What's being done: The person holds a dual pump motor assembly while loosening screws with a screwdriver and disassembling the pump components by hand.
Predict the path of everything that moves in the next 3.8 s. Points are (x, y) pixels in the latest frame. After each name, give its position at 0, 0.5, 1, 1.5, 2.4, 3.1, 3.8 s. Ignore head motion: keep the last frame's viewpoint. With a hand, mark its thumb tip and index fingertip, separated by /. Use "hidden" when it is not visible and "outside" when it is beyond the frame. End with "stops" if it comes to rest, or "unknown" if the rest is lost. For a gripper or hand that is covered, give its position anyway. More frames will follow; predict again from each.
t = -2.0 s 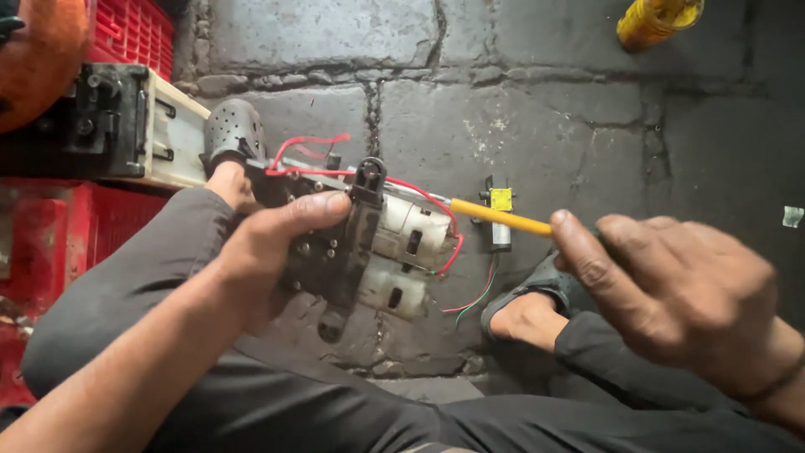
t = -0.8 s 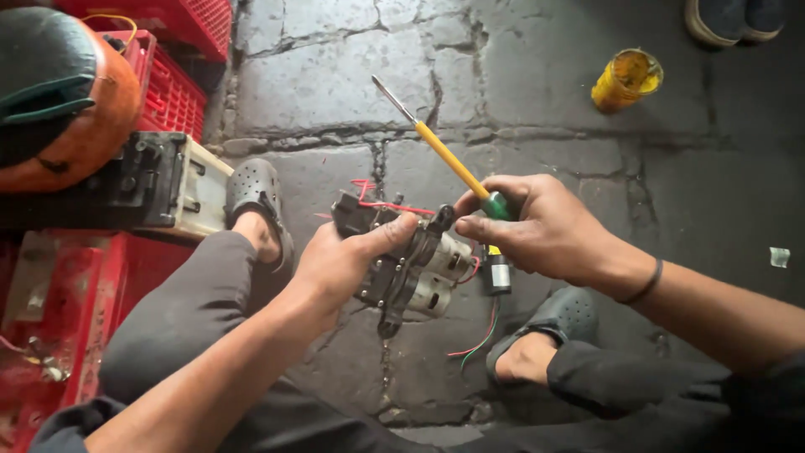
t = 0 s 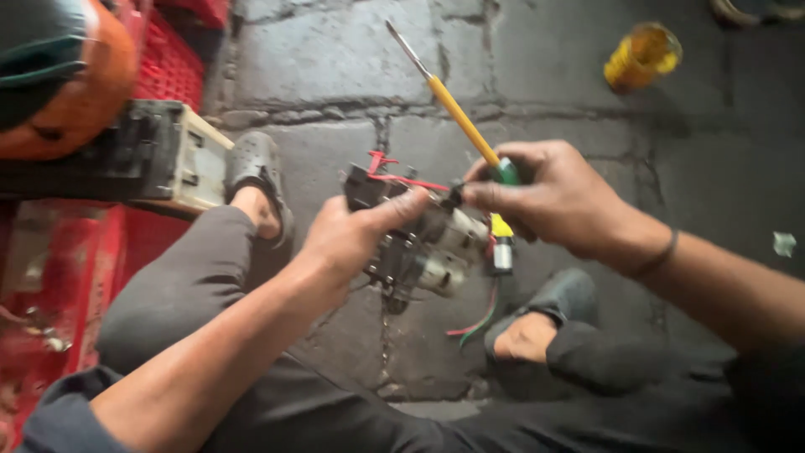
dual pump motor assembly: (415, 239) (308, 200) (289, 188) (299, 187) (330, 242) (294, 199) (319, 185)
yellow screwdriver with green handle: (459, 117) (495, 212) (411, 233) (459, 203) (414, 136) (423, 140) (457, 148)
small silver screw: hidden hidden hidden hidden (367, 217) (361, 229) (375, 188)
left hand: (415, 195)/(418, 207) (300, 163)/(290, 149) (259, 150)/(287, 154) (241, 141)/(306, 142) (298, 218)/(363, 212) (244, 195)/(325, 186) (242, 190)/(319, 165)
right hand: (470, 191)/(467, 187) (513, 238)/(520, 226) (403, 249)/(416, 247) (442, 217)/(445, 221) (388, 208)/(384, 201) (380, 225)/(378, 214) (385, 191)/(390, 187)

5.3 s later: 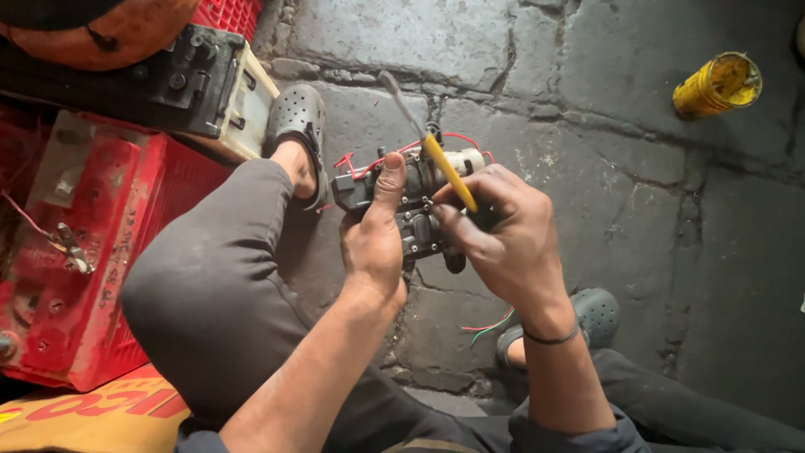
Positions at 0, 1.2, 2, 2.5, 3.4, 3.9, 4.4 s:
dual pump motor assembly: (415, 201) (425, 193) (432, 211) (412, 214) (524, 298) (572, 322) (677, 329)
yellow screwdriver with green handle: (447, 170) (462, 161) (446, 174) (571, 242) (595, 240) (679, 315) (746, 357)
small single pump with yellow plate: (541, 249) (541, 249) (541, 249) (541, 249) (552, 260) (612, 295) (664, 344)
left hand: (389, 162)/(403, 170) (410, 165)/(416, 170) (412, 171)/(426, 179) (394, 178)/(394, 175) (518, 266)/(536, 267) (587, 284)/(597, 293) (667, 320)/(674, 334)
right hand: (443, 209)/(445, 197) (454, 213)/(453, 214) (466, 209)/(457, 193) (529, 238)/(566, 250) (606, 301)/(606, 258) (665, 356)/(695, 297) (716, 416)/(766, 381)

